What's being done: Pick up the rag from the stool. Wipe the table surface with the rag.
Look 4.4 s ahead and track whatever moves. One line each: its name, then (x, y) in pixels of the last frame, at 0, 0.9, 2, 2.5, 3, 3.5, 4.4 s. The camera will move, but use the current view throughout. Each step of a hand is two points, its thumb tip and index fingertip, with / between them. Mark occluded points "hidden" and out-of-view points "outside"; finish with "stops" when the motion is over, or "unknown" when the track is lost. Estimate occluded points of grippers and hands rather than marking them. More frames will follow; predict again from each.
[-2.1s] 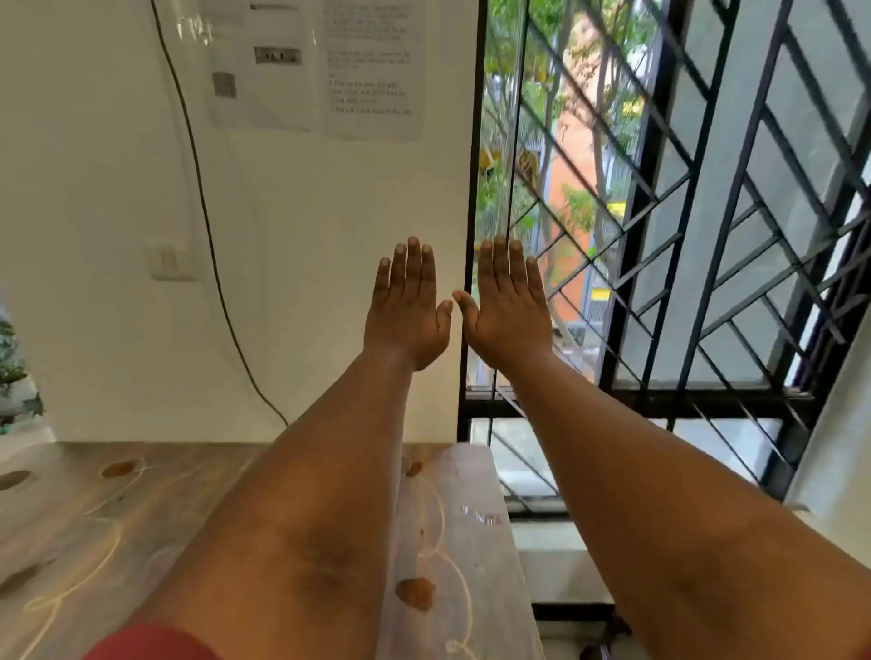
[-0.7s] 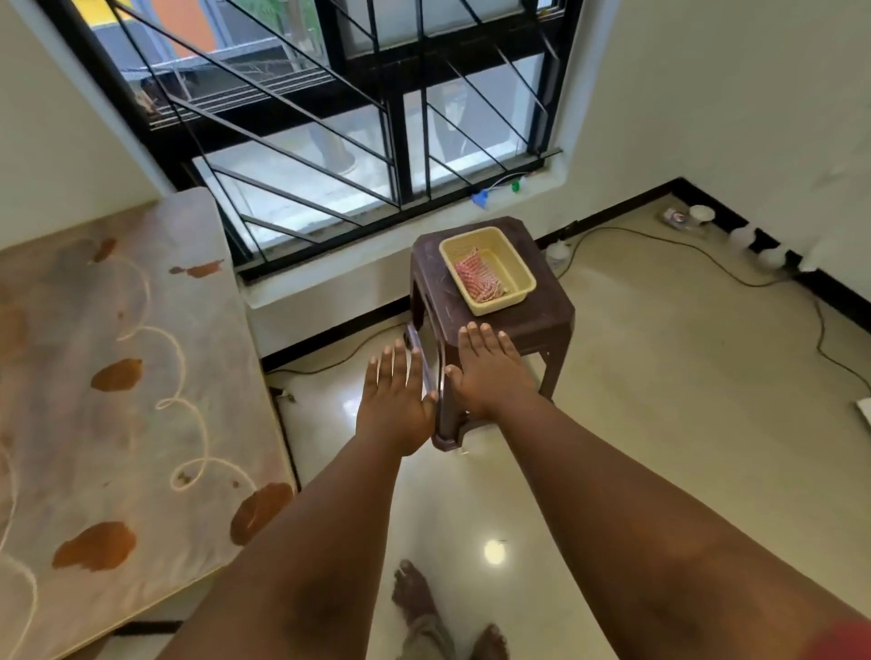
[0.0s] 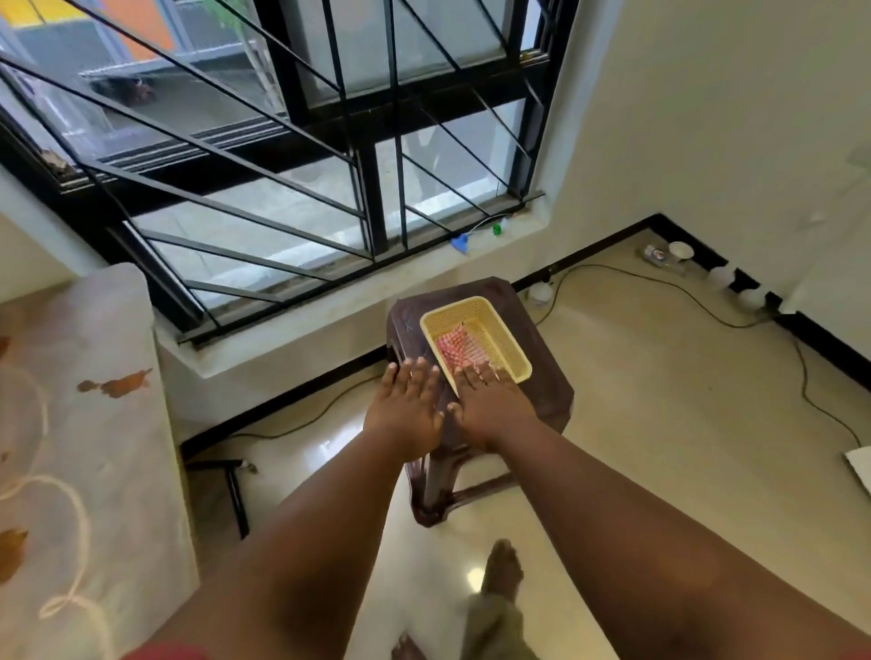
red and white checkered rag: (463, 350) (465, 352) (484, 365) (470, 342) (379, 313) (93, 515) outside
left hand: (445, 403)/(434, 360) (463, 348)/(447, 327) (470, 354)/(457, 344) (461, 324)/(455, 330) (384, 324)/(384, 320) (25, 516)/(81, 519) outside
right hand: (451, 399)/(458, 363) (472, 363)/(476, 350) (508, 360)/(512, 358) (469, 344)/(475, 304) (398, 335)/(382, 294) (123, 511)/(77, 518) outside

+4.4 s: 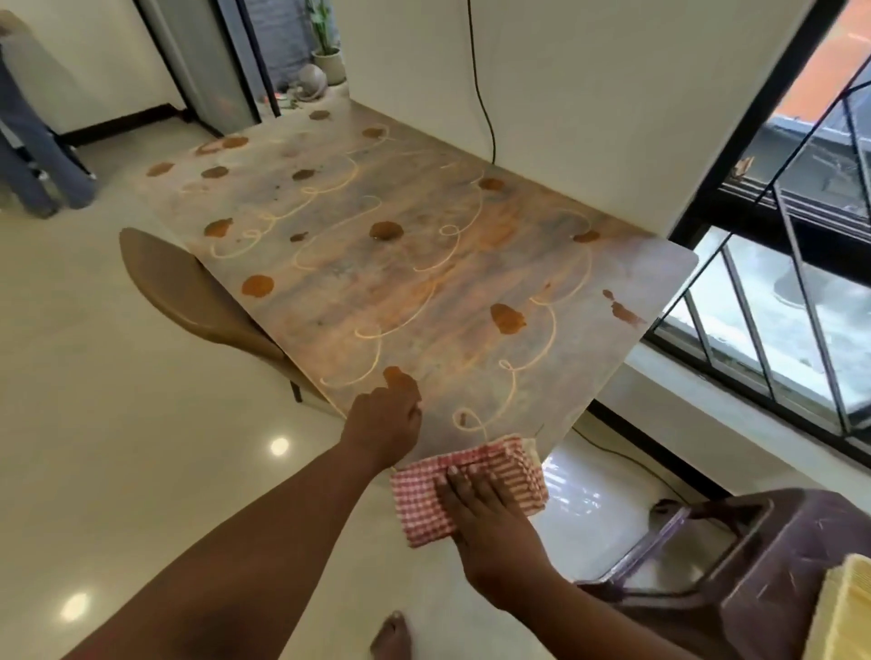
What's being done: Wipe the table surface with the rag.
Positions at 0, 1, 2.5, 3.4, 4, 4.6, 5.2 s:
red and white checkered rag: (468, 487) (509, 476) (581, 362) (623, 327) (645, 305) (649, 281) (664, 249)
left hand: (415, 399)/(407, 377) (414, 401)/(414, 383) (503, 364)/(495, 340) (546, 331)/(532, 304) (553, 314)/(542, 286) (582, 274)/(566, 252) (597, 265)/(578, 245)
right hand: (449, 526)/(441, 474) (506, 508)/(483, 490) (565, 385)/(543, 371) (607, 344)/(590, 334) (628, 317)/(611, 305) (647, 297)/(623, 294) (654, 266)/(634, 260)

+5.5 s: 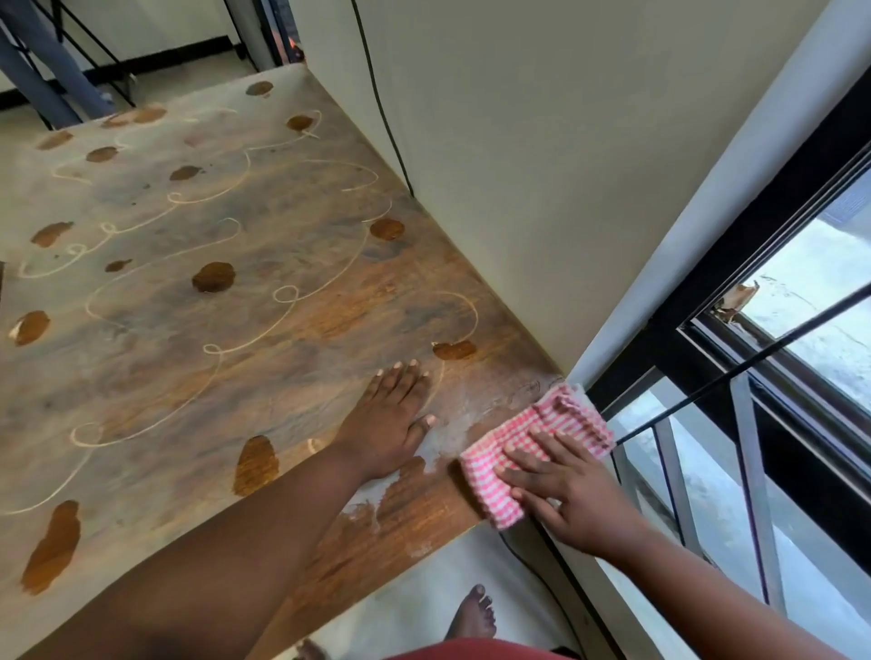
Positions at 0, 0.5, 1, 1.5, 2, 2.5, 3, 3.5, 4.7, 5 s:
red and white checkered rag: (535, 452) (556, 428) (548, 412) (529, 407) (517, 385) (513, 376) (462, 419) (406, 449) (213, 580) (279, 515)
left hand: (432, 411)/(428, 367) (428, 410)/(420, 365) (408, 412)/(395, 366) (397, 414)/(381, 368) (396, 420)/(378, 373) (392, 430)/(371, 384) (360, 445)/(342, 399) (284, 475)/(275, 422) (149, 519)/(142, 467) (118, 535)/(109, 484)
right hand: (517, 494)/(499, 470) (537, 464)/(519, 433) (521, 441)/(502, 414) (493, 435)/(477, 405) (479, 406)/(470, 380) (473, 395)/(466, 368) (424, 455)/(413, 424) (361, 483)/(359, 445) (160, 649)/(167, 591) (243, 564)/(242, 521)

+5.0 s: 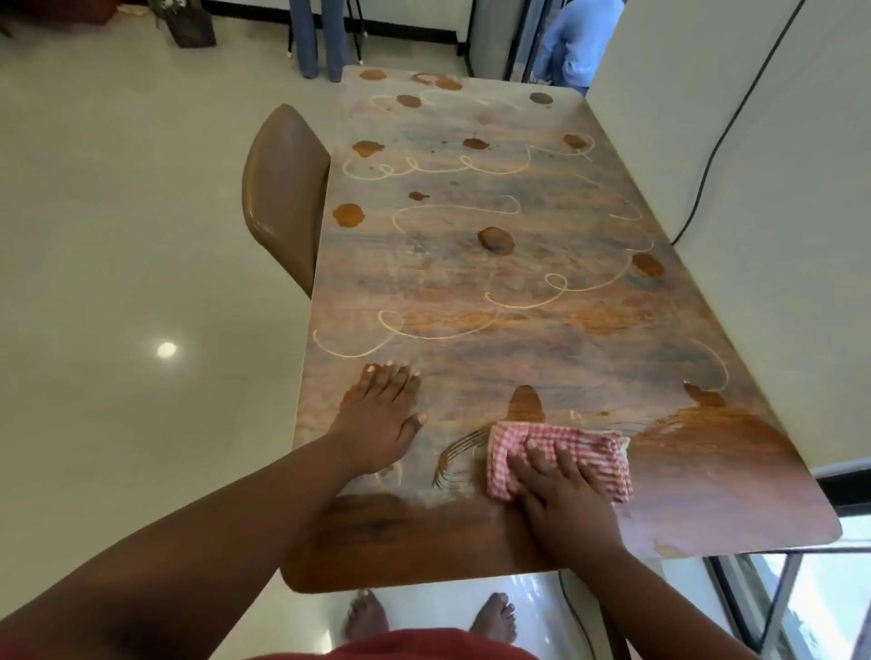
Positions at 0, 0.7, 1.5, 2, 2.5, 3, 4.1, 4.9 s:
red and white checkered rag: (558, 460) (459, 428) (388, 443) (366, 434) (387, 436) (372, 456) (361, 399) (390, 398)
left hand: (422, 410)/(415, 366) (360, 416)/(345, 374) (302, 448)/(284, 406) (251, 459)/(250, 411) (264, 444)/(269, 404) (264, 431)/(273, 396) (259, 425)/(263, 385) (289, 411)/(273, 380)
right hand: (516, 484)/(510, 448) (426, 471)/(406, 433) (357, 497)/(335, 457) (317, 476)/(313, 436) (339, 468)/(337, 429) (323, 476)/(329, 441) (322, 414)/(311, 389) (356, 440)/(345, 414)

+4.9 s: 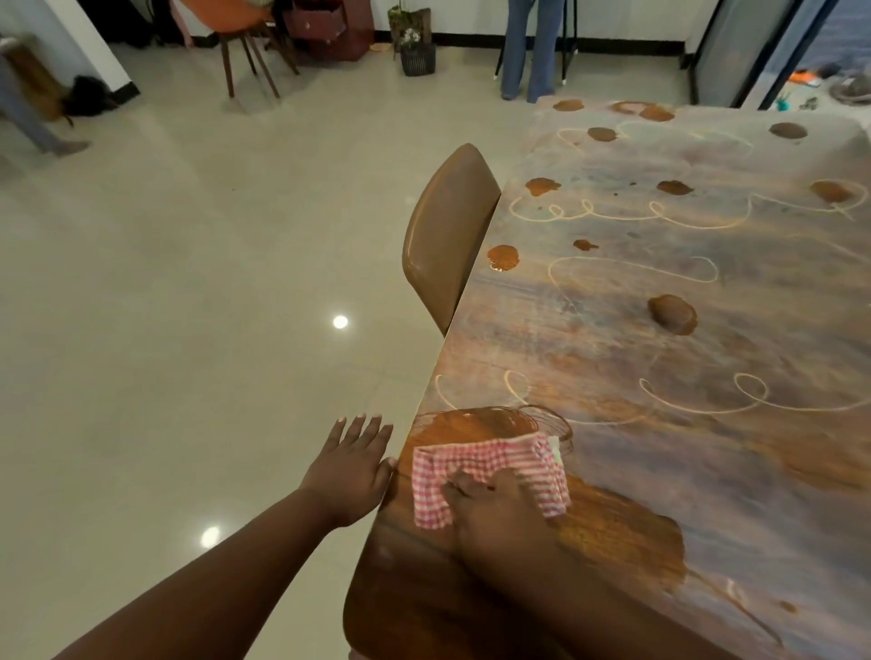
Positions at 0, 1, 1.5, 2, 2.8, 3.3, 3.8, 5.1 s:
red and white checkered rag: (490, 478) (685, 554) (716, 606) (777, 655) outside outside outside outside
left hand: (392, 453)/(388, 415) (445, 457)/(442, 414) (549, 481)/(550, 430) (616, 506)/(621, 450) (713, 535)/(717, 472) (860, 582)/(853, 509) (862, 565)/(839, 489) (579, 520)/(576, 458)
right hand: (442, 515)/(442, 475) (630, 554)/(630, 501) (656, 614)/(643, 560) (712, 652)/(697, 585) outside outside outside outside/(585, 620)

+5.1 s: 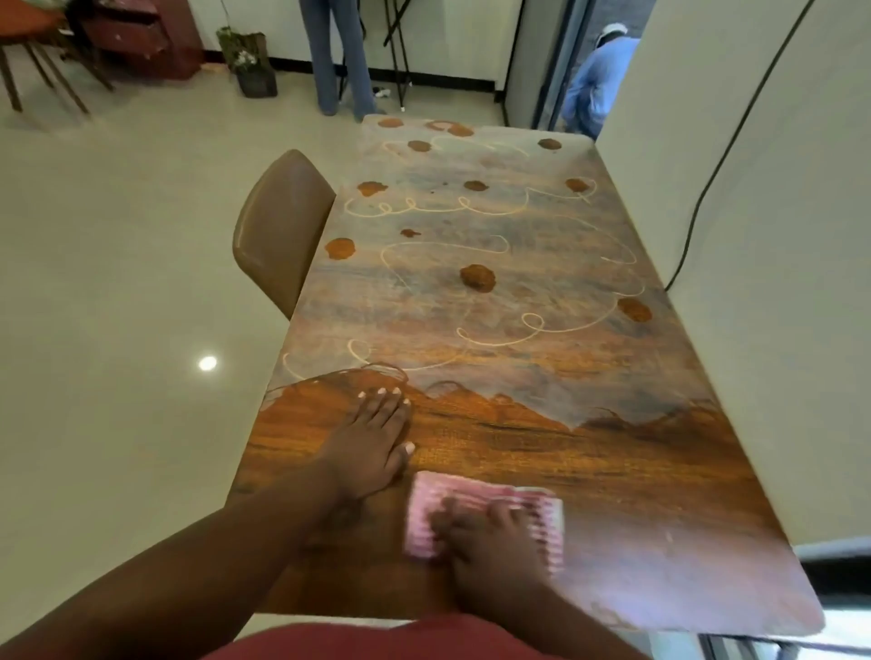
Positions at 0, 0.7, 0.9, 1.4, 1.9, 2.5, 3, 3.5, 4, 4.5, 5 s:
red and white checkered rag: (485, 520) (587, 504) (651, 496) (714, 448) (706, 417) (678, 395) (635, 398) (608, 386) (571, 383) (508, 376) (501, 365)
left hand: (412, 437)/(407, 393) (497, 428)/(500, 378) (527, 416)/(526, 369) (584, 384)/(569, 344) (574, 386)/(563, 347) (512, 388)/(505, 349) (522, 397)/(512, 360) (495, 376)/(476, 342) (451, 371)/(436, 340) (399, 359)/(390, 326) (351, 377)/(341, 341)
right hand: (444, 550)/(426, 513) (537, 528)/(530, 502) (623, 527)/(607, 491) (694, 445)/(683, 416) (675, 417)/(676, 392) (638, 387)/(637, 364) (598, 401)/(593, 374) (569, 387)/(564, 362) (529, 385)/(528, 360) (470, 384)/(466, 358) (457, 371)/(461, 346)

